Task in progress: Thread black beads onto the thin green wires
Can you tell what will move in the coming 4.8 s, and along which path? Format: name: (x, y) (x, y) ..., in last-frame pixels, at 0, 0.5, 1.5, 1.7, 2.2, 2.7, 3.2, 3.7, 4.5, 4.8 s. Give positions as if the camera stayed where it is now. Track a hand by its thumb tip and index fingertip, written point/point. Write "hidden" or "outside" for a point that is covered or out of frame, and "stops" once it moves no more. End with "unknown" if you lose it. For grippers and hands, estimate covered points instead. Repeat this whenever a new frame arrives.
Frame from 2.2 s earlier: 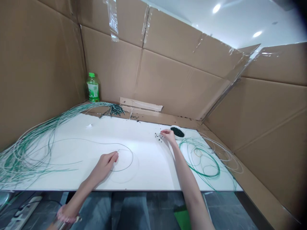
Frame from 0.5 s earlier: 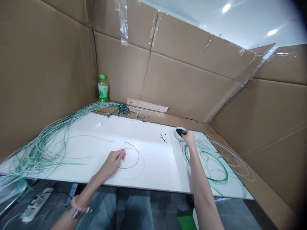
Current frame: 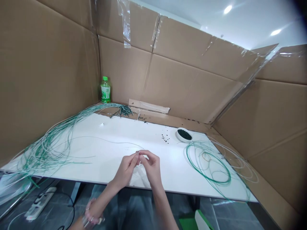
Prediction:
thin green wire: (124, 143) (119, 143) (145, 163) (148, 165) (132, 205) (123, 211) (123, 210) (120, 212) (127, 199) (131, 194)
left hand: (138, 154)/(135, 165) (145, 158)/(138, 168) (99, 148)/(89, 155) (92, 142)/(81, 149) (115, 143)/(116, 137) (159, 147)/(160, 147) (161, 146)/(161, 149) (161, 145)/(160, 149) (161, 148)/(161, 150) (163, 147)/(163, 150)
right hand: (139, 154)/(137, 154) (154, 153)/(151, 158) (218, 158)/(216, 159) (227, 158)/(225, 159) (186, 140)/(186, 142) (164, 146)/(163, 152) (164, 146)/(162, 151) (165, 146)/(162, 151) (164, 147)/(162, 153) (166, 148)/(163, 153)

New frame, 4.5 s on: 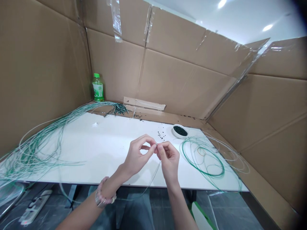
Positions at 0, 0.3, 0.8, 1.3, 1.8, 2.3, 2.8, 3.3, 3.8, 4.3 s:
thin green wire: (120, 199) (124, 194) (125, 196) (131, 194) (164, 176) (164, 157) (150, 141) (155, 131) (153, 130) (153, 129)
small black bead: hidden hidden hidden hidden (158, 132) (163, 121) (148, 97) (152, 100) stops
left hand: (155, 146)/(155, 148) (157, 144)/(157, 147) (159, 144)/(159, 147) (156, 130)/(154, 128) (160, 133)/(159, 130) (164, 120)/(163, 121) (148, 96)/(149, 102) (151, 98)/(151, 103) (150, 97)/(150, 103) (150, 96)/(152, 100)
right hand: (158, 144)/(157, 151) (160, 145)/(158, 151) (162, 145)/(160, 149) (176, 146)/(173, 151) (175, 139)/(173, 144) (185, 96)/(182, 103) (158, 103)/(156, 105) (156, 107)/(155, 106) stops

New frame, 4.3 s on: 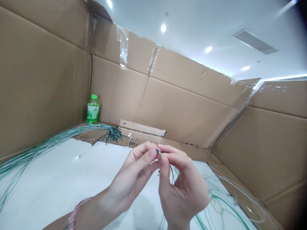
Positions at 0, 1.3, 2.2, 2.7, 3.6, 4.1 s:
thin green wire: (162, 221) (159, 220) (160, 217) (161, 217) (165, 213) (167, 209)
left hand: (157, 147)/(159, 153) (158, 147)/(156, 157) (159, 152)/(161, 155) (160, 152)/(161, 157) (153, 155)/(158, 158) (155, 154)/(161, 158)

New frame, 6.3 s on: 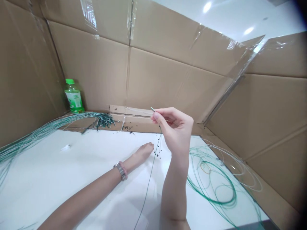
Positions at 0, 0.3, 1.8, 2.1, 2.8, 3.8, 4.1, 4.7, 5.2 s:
thin green wire: (148, 187) (147, 200) (164, 145) (143, 146) (125, 179) (112, 176) (116, 170) (120, 168) (122, 170)
small black bead: (160, 126) (164, 125) hidden hidden (181, 127) (151, 145) (151, 148) stops
right hand: (156, 115)/(154, 114) (161, 112)/(159, 113) (239, 126)/(240, 125) unknown

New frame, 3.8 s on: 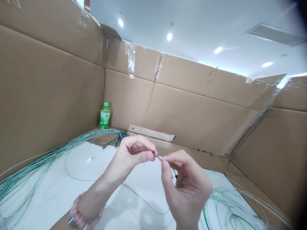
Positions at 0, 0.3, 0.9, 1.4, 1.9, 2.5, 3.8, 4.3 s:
thin green wire: (141, 200) (145, 195) (149, 194) (150, 196) (149, 196) (147, 195) (148, 201) (147, 201)
small black bead: (156, 157) (156, 156) (158, 155) (158, 154) (159, 154) (159, 154) (162, 154) (162, 154)
left hand: (156, 155)/(153, 152) (158, 155)/(156, 155) (157, 153)/(157, 157) (157, 154)/(158, 157) (162, 156)/(161, 155) (159, 155)/(158, 155) (159, 154)/(163, 156) (159, 155)/(162, 157)
right hand: (163, 163)/(164, 165) (162, 166)/(163, 170) (162, 165)/(163, 169) (163, 164)/(163, 168) (161, 163)/(161, 164) (164, 162)/(163, 167) (168, 160)/(165, 163) (167, 161)/(164, 161)

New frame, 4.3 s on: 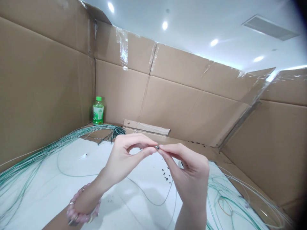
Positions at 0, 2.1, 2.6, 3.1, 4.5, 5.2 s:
thin green wire: (143, 192) (164, 194) (159, 199) (151, 193) (150, 177) (150, 179)
small black bead: (157, 147) hidden hidden hidden (169, 165) (167, 162)
small black bead: hidden hidden hidden (164, 168) (151, 148) (148, 147)
right hand: (162, 153)/(159, 153) (185, 143)/(183, 148) (176, 146)/(174, 152) (171, 143)/(171, 147) (156, 153)/(153, 158) (155, 152)/(154, 158)

